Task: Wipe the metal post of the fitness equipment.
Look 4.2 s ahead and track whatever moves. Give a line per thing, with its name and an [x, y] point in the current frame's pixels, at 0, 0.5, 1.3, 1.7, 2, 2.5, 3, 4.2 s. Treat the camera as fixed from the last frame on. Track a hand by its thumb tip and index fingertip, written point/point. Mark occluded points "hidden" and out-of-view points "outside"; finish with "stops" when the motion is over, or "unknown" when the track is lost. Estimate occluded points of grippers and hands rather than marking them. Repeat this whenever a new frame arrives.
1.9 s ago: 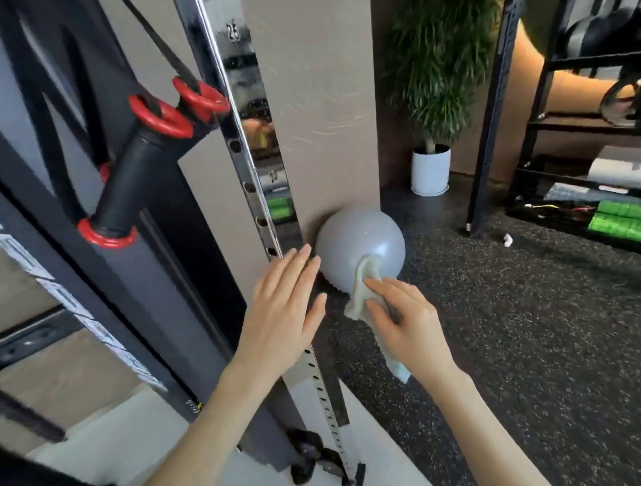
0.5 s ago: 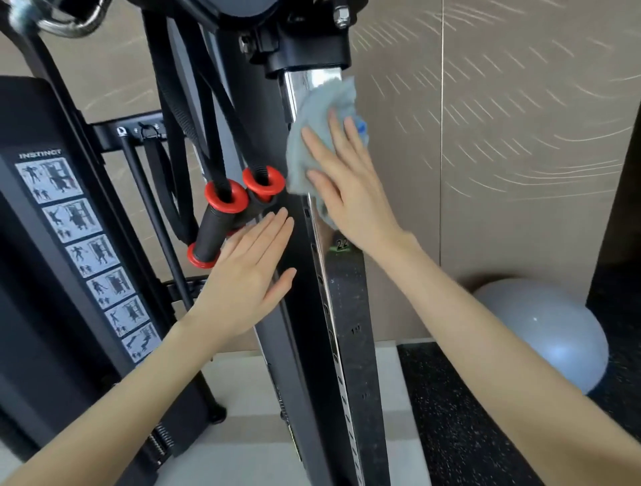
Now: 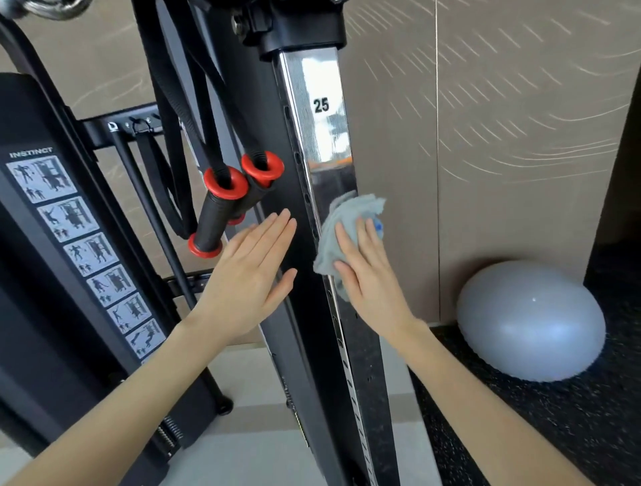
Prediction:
light blue-green cleaning cloth: [348, 235] [349, 254] [361, 291] [363, 293] [359, 261] [365, 303] [370, 330] [381, 393]
left hand: [293, 265]/[288, 220] [291, 271]/[291, 226] [304, 275]/[319, 238] [303, 284]/[321, 243] [300, 284]/[321, 244] [290, 297]/[327, 267] [309, 317]/[337, 287] [332, 361]/[359, 347]
right hand: [337, 259]/[342, 219] [335, 278]/[346, 241] [344, 307]/[362, 276] [349, 306]/[366, 279] [333, 272]/[356, 244] [349, 313]/[365, 289] [360, 342]/[376, 318] [376, 399]/[388, 387]

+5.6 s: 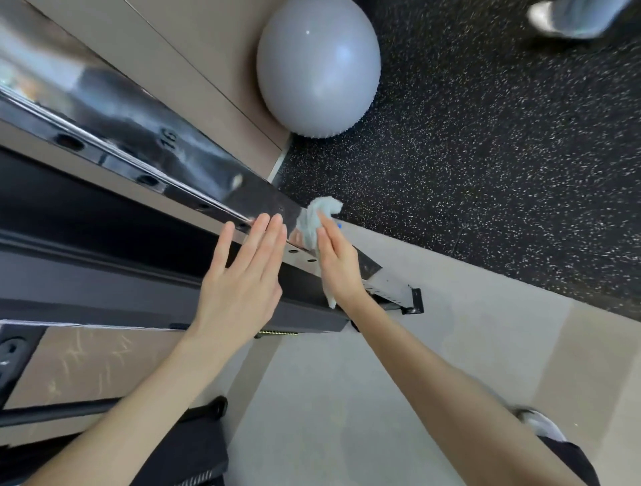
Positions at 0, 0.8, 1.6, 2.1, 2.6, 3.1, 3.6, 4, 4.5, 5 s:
light blue-green cleaning cloth: [317, 222] [352, 239] [376, 262] [389, 270] [408, 285] [413, 290] [406, 286] stops
left hand: [267, 263]/[273, 217] [347, 272]/[343, 244] [365, 284]/[366, 264] [380, 289]/[380, 271] [387, 293]/[389, 279] [389, 296]/[393, 280] [393, 294]/[396, 278] [395, 295]/[396, 282] [385, 292]/[390, 274] [383, 291]/[389, 273]
right hand: [319, 229]/[316, 212] [351, 259]/[342, 241] [380, 274]/[373, 262] [389, 282]/[384, 270] [409, 290]/[405, 281] [415, 294]/[411, 287] [407, 294]/[403, 284] stops

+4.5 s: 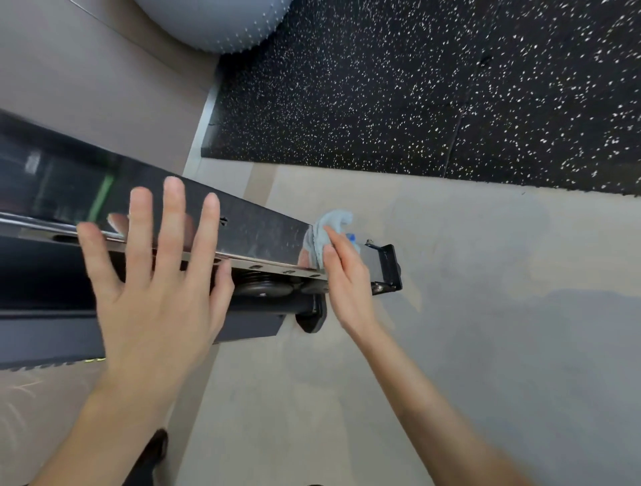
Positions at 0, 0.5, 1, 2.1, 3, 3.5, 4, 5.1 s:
light blue-green cleaning cloth: [330, 236] [316, 233] [290, 228] [310, 236] outside outside hidden hidden
left hand: [212, 251]/[195, 191] [203, 248]/[189, 189] [221, 268]/[205, 206] [158, 269]/[133, 202] unknown
right hand: [327, 246]/[323, 229] [318, 250]/[309, 229] [307, 253]/[291, 229] [315, 243]/[312, 218] outside outside unknown

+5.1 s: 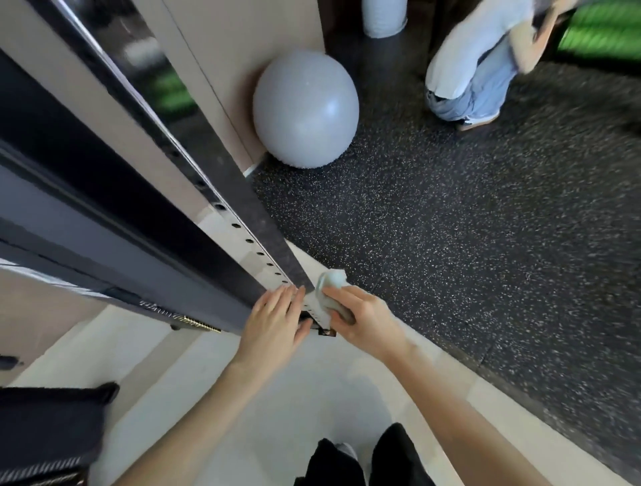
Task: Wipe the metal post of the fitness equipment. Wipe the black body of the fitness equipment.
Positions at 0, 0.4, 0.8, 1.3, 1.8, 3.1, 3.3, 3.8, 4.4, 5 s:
light blue-green cleaning cloth: [334, 291] [208, 307] outside outside hidden hidden hidden hidden hidden hidden
left hand: [304, 317]/[294, 294] [173, 359]/[155, 320] outside unknown
right hand: [328, 312]/[322, 291] [216, 339]/[191, 303] outside unknown

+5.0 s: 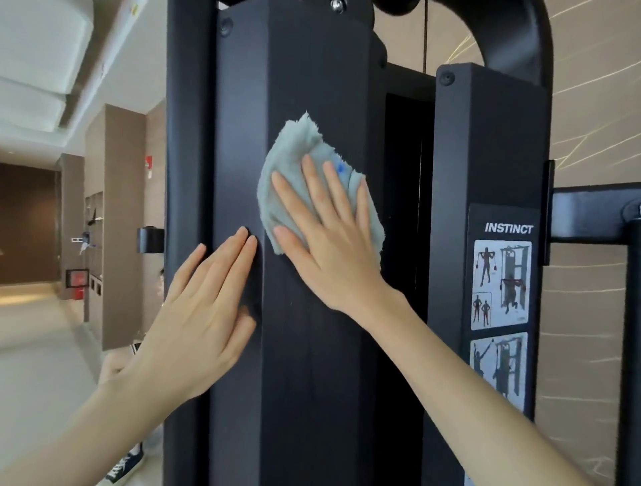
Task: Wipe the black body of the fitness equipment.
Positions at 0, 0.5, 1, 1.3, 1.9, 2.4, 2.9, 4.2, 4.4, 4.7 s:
light blue-green cleaning cloth: [316, 190] [315, 266] [315, 236] [316, 361] [317, 326] [321, 285] [321, 406] [319, 400] [322, 428] [323, 347]
left hand: [241, 306]/[249, 242] [246, 340]/[249, 275] [244, 353]/[248, 289] [252, 376]/[251, 310] [253, 385]/[254, 320] [253, 391]/[254, 325] [246, 413]/[249, 346] [252, 423]/[254, 357] [253, 434]/[259, 369] [243, 442]/[254, 379]
right hand: [281, 223]/[282, 173] [275, 306]/[288, 252] [274, 264]/[289, 215] [278, 392]/[290, 339] [277, 356]/[294, 305] [282, 307]/[301, 258] [281, 433]/[293, 379] [280, 431]/[295, 378] [280, 457]/[297, 399] [283, 374]/[311, 325]

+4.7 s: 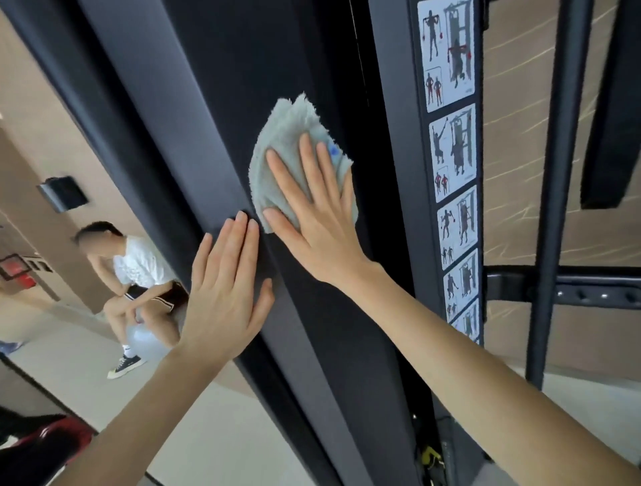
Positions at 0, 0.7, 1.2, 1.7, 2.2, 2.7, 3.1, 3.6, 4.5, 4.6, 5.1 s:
light blue-green cleaning cloth: [298, 165] [337, 275] [355, 327] [374, 388] [372, 378] [382, 405] [391, 449] [405, 480] outside outside outside
left hand: [262, 270]/[247, 217] [282, 321]/[275, 279] [301, 343]/[301, 306] [318, 386]/[325, 350] [329, 408]/[334, 374] [343, 433]/[346, 412] [353, 448]/[353, 429] [369, 474]/[361, 455] outside/[378, 484] outside/[378, 485] outside
right hand: [272, 202]/[279, 152] [311, 294]/[333, 255] [332, 335]/[356, 306] [355, 397]/[377, 373] [354, 394]/[372, 365] [363, 418]/[383, 391] [374, 464]/[392, 435] outside/[405, 465] outside outside outside

